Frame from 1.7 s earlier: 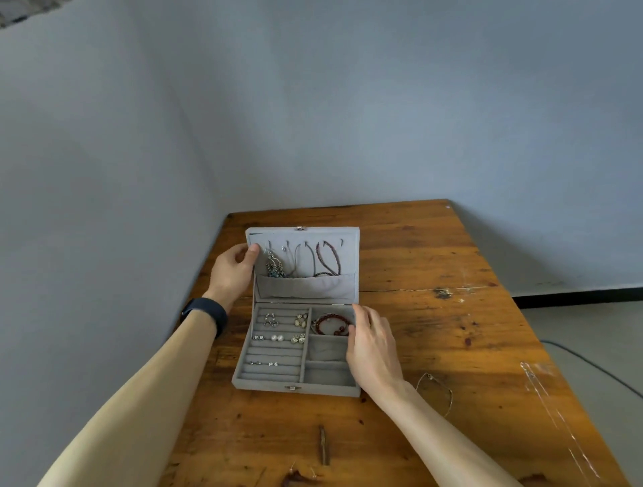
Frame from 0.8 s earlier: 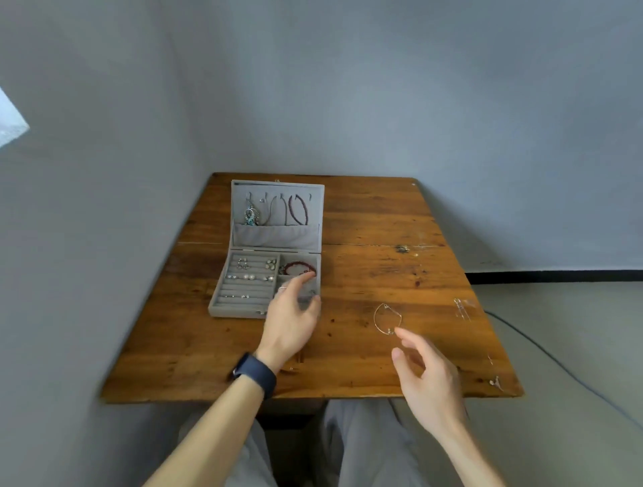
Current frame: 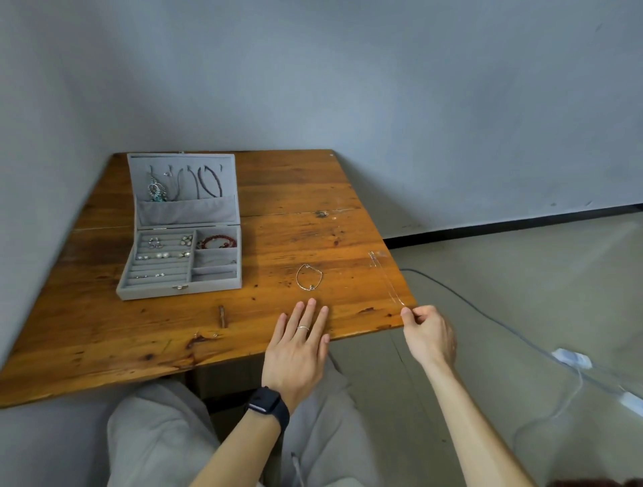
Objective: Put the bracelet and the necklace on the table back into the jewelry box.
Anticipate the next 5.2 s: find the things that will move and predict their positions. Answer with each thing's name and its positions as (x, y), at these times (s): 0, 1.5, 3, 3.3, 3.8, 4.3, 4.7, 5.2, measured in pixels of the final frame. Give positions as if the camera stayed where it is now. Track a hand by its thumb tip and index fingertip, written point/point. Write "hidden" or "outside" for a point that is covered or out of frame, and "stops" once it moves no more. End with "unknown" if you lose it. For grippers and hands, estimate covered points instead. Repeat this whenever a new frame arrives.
thin silver chain necklace: (389, 281) (361, 338) (324, 235) (322, 202) (318, 185) stops
left hand: (325, 336)/(320, 311) (364, 328)/(381, 325) (290, 214)/(286, 219) (288, 188)/(290, 193) (291, 176)/(290, 179) (290, 176)/(288, 176) (296, 242)/(298, 232) (295, 309)/(282, 283)
right hand: (406, 307)/(412, 316) (374, 324)/(360, 317) (359, 239)/(355, 236) (352, 203)/(350, 202) (344, 184)/(342, 184) (345, 194)/(343, 188) (325, 281)/(323, 272) (311, 296)/(310, 286)

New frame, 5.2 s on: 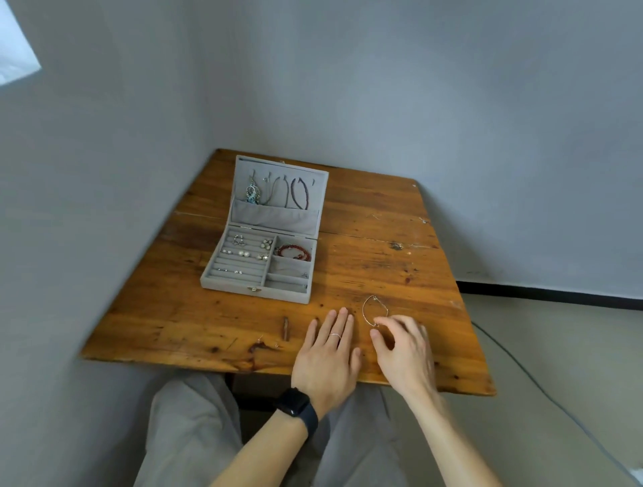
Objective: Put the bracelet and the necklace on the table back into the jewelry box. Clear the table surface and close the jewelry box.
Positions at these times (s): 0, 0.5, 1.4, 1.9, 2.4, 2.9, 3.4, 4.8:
silver bangle bracelet: (376, 311) (379, 335) (418, 265) (411, 227) (421, 236) stops
left hand: (359, 344)/(349, 311) (360, 347)/(360, 312) (407, 246)/(406, 247) (395, 238)/(395, 220) (393, 240)/(391, 224) (360, 280)/(360, 257) (240, 333)/(238, 304) (275, 328)/(274, 323)
right hand: (375, 333)/(376, 322) (373, 340)/(371, 345) (429, 248)/(426, 250) (423, 216)/(419, 219) (431, 229)/(434, 228) (388, 300)/(384, 288) (307, 343)/(305, 330) (307, 340)/(303, 335)

